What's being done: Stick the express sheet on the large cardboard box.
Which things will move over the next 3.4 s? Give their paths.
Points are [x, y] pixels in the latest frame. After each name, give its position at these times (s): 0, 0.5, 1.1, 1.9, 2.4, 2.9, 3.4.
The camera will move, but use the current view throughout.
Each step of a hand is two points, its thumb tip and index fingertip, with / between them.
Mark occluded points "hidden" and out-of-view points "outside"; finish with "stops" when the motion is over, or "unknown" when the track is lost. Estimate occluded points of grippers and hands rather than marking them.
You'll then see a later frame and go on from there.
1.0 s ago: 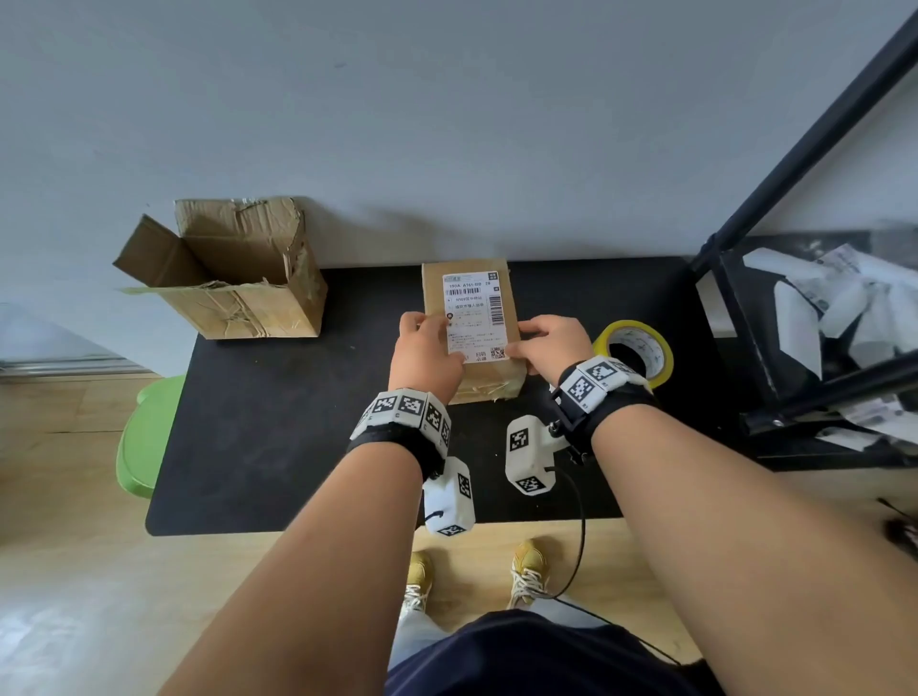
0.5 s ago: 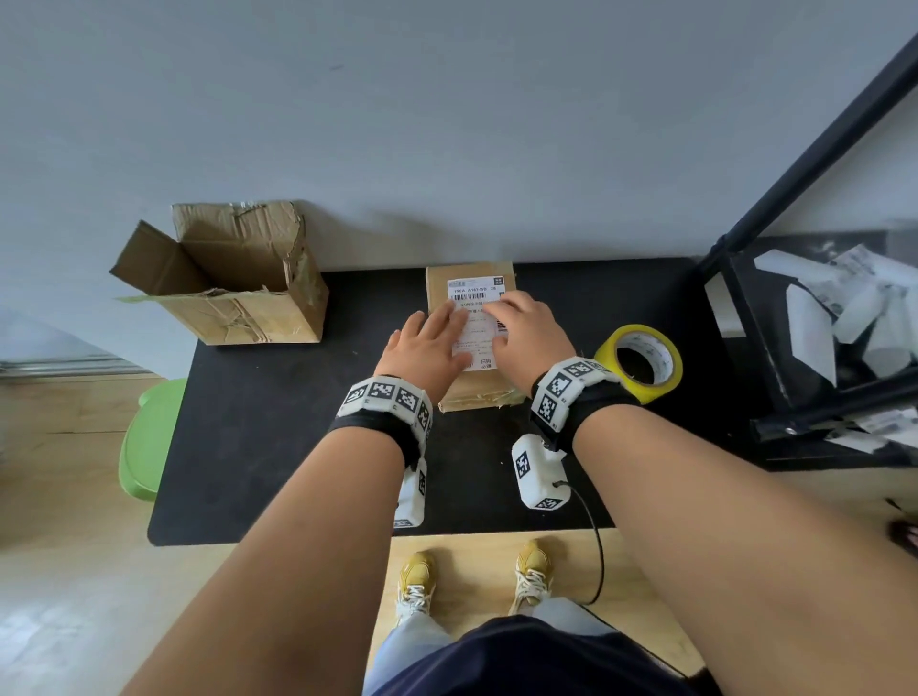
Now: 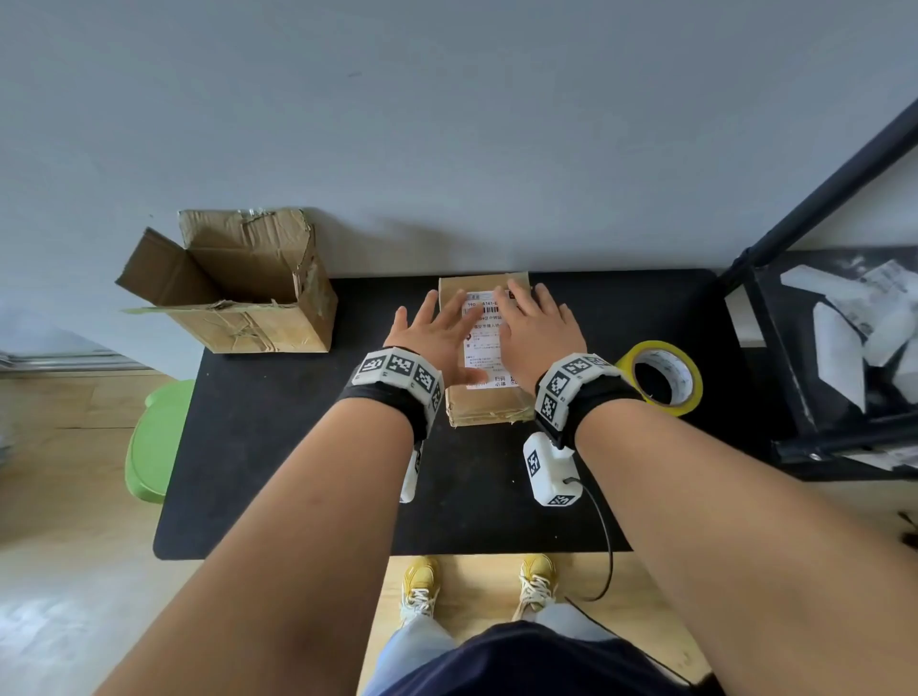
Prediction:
closed cardboard box: [486, 349] [486, 349] [486, 349] [488, 346] [462, 320] [453, 315] [453, 315]
white express sheet: [488, 337] [494, 337] [492, 337] [494, 338] [466, 308] [458, 303] [458, 303]
yellow tape roll: [660, 377] [660, 377] [660, 377] [660, 377] [660, 377] [647, 378] [647, 360]
white backing paper: hidden hidden hidden hidden hidden [586, 407] [593, 383]
left hand: [486, 376]/[480, 303] [487, 374]/[472, 304] [475, 363]/[467, 318] [475, 333]/[451, 298] [473, 368]/[443, 310] [576, 409]/[575, 355] [649, 475]/[631, 414]
right hand: [507, 323]/[501, 285] [524, 346]/[518, 317] [528, 355]/[522, 329] [518, 338]/[536, 300] [515, 344]/[498, 335] [673, 401]/[652, 381] [666, 388]/[648, 373]

